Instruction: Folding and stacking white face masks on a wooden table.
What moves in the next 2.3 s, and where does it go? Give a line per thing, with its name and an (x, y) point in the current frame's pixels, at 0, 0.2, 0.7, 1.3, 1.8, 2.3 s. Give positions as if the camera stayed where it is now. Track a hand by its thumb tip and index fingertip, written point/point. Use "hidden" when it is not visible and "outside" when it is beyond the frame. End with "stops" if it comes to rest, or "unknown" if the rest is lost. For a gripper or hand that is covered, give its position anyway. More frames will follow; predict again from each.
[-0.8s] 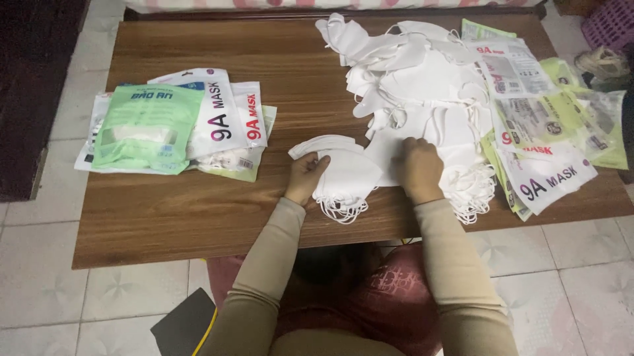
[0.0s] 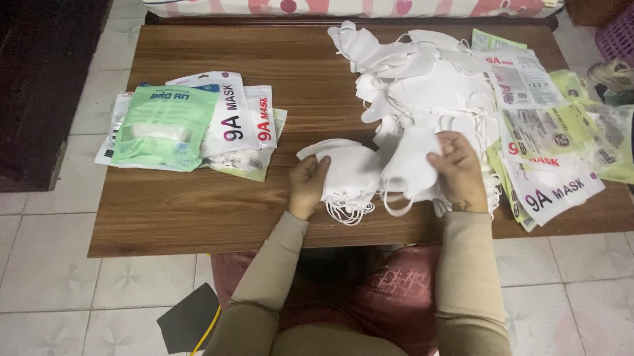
stack of folded white masks: (343, 172) (337, 166) (341, 168) (342, 169) (337, 158) (334, 158)
white face mask: (411, 163) (369, 176) (350, 168) (359, 181) (357, 169) hidden
white face mask: hidden hidden (404, 161) (396, 162) (418, 149) (360, 179)
left hand: (325, 158)/(329, 165) (336, 162)/(338, 164) (310, 158)/(313, 155) (333, 168)/(335, 163) (333, 157)/(335, 157) (338, 161)/(341, 159)
right hand: (427, 152)/(438, 134) (385, 170)/(391, 150) (417, 158)/(421, 148) (402, 168)/(410, 148) (437, 139)/(438, 133) (370, 166)/(369, 161)

